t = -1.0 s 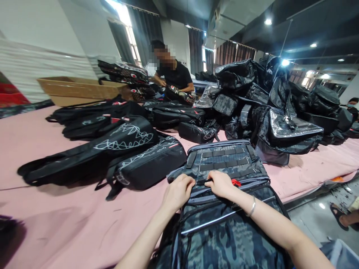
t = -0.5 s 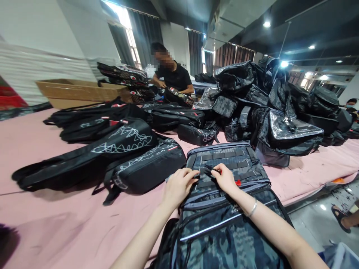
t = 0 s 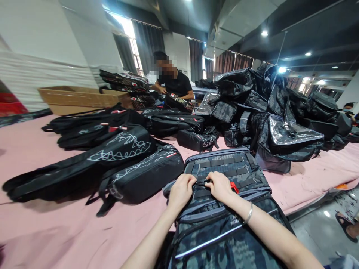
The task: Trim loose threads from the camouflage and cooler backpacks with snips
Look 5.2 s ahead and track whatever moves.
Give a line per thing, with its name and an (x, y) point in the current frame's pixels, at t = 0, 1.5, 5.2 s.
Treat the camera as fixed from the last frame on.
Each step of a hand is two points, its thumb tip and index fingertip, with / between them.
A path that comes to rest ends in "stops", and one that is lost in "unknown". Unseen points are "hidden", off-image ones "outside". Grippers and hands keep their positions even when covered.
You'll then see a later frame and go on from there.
camouflage backpack: (224, 218) (232, 200) (222, 245)
red-handled thread snips: (218, 182) (244, 167) (187, 193)
left hand: (194, 179)/(195, 183) (218, 170)/(215, 167) (169, 208)/(173, 209)
right hand: (207, 184)/(207, 181) (239, 163)/(238, 162) (180, 195)/(179, 194)

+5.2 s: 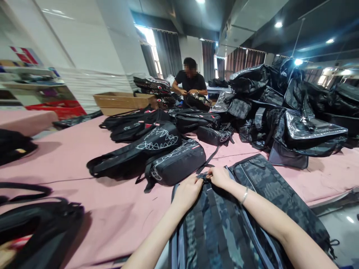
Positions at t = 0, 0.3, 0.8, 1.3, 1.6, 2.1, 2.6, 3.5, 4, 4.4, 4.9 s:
camouflage backpack: (244, 217) (247, 216) (250, 211) (251, 212) (252, 213) stops
red-handled thread snips: (213, 175) (222, 173) (225, 186) (228, 179) (223, 183) (225, 185) (225, 186) (227, 185) (251, 159) (227, 187) (225, 187)
left hand: (202, 183)/(204, 185) (185, 178)/(191, 179) (211, 193)/(211, 194) (205, 197)/(205, 194) (205, 199)/(207, 194) (206, 199)/(210, 196) (207, 200)/(211, 197) (209, 200)/(212, 198) (207, 201)/(210, 200) (212, 201)/(216, 195) (212, 192)/(210, 196)
right hand: (208, 176)/(207, 176) (217, 171)/(215, 173) (215, 181)/(214, 186) (223, 180)/(221, 178) (224, 184)/(223, 183) (224, 187)/(224, 187) (224, 187)/(225, 186) (225, 189)/(225, 187) (249, 156)/(246, 160) (216, 189)/(221, 197) (216, 189)/(218, 192)

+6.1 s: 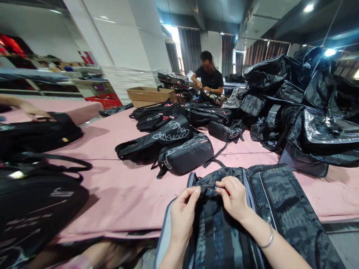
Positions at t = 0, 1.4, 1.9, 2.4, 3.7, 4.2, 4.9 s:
red-handled thread snips: (219, 188) (221, 188) (225, 187) (230, 178) (231, 179) (229, 181) (227, 183)
left hand: (200, 191)/(200, 193) (197, 191)/(198, 190) (204, 194)/(203, 193) (209, 187)/(212, 185) (216, 181)/(215, 183) (207, 177)/(207, 179) (209, 177)/(209, 179)
right hand: (220, 188)/(215, 188) (218, 189)/(215, 185) (220, 186)/(218, 186) (227, 180)/(227, 177) (228, 181)/(229, 177) (227, 182)/(226, 181) (225, 181)/(225, 182)

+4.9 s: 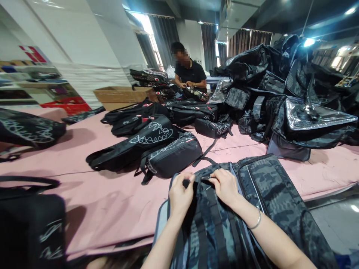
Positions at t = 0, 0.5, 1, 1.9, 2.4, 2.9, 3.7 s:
camouflage backpack: (238, 214) (240, 216) (244, 233) (236, 201) (232, 189) (232, 192) (234, 193)
red-handled thread snips: (213, 180) (227, 172) (234, 179) (267, 224) (259, 235) (235, 232) (227, 231)
left hand: (193, 177)/(194, 178) (196, 175)/(196, 166) (203, 209)/(206, 197) (198, 242)/(200, 243) (216, 244)/(223, 239) (211, 245)/(211, 243) (204, 239)/(202, 241)
right hand: (211, 178)/(211, 179) (220, 168)/(219, 167) (226, 179)/(225, 179) (269, 221)/(256, 209) (244, 232)/(244, 240) (224, 236)/(222, 235) (228, 233)/(222, 227)

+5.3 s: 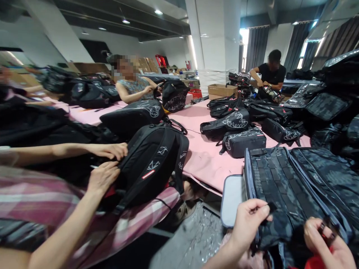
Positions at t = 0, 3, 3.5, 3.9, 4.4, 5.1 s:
camouflage backpack: (300, 194) (315, 191) (318, 190) (317, 190) (318, 190) (313, 190)
red-handled thread snips: (326, 232) (307, 214) (310, 210) (303, 212) (305, 212) (320, 240)
left hand: (269, 207)/(270, 212) (293, 221)/(286, 206) (284, 204)/(276, 201) (282, 204)/(273, 200) (283, 206)/(273, 202) (291, 216)/(285, 210)
right hand: (302, 227)/(302, 226) (296, 205)/(297, 220) (302, 207)/(301, 202) (302, 212)/(296, 206) (308, 212)/(301, 209) (326, 247)/(317, 239)

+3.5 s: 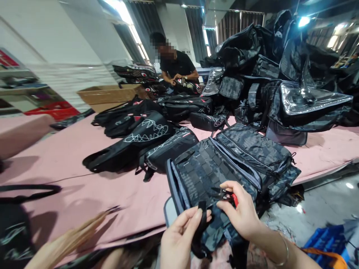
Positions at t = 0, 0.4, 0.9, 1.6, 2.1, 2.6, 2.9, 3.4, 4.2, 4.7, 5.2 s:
red-handled thread snips: (229, 196) (224, 202) (225, 202) (246, 210) (243, 214) (243, 216) (244, 216) (243, 215) (242, 212) (246, 217) (243, 215)
left hand: (203, 213)/(202, 210) (202, 214)/(200, 210) (203, 215)/(200, 212) (216, 216)/(211, 213) (222, 214)/(217, 213) (225, 211)/(219, 211) (224, 211)/(219, 211) (224, 212)/(218, 212) (224, 209)/(218, 210) stops
right hand: (222, 199)/(221, 194) (223, 204)/(218, 202) (226, 201)/(222, 202) (250, 213)/(245, 210) (245, 214)/(240, 212) (245, 218)/(241, 214) (247, 219)/(242, 214) (245, 218)/(240, 214) (244, 216)/(239, 211) (246, 220)/(244, 215) (243, 219)/(240, 213)

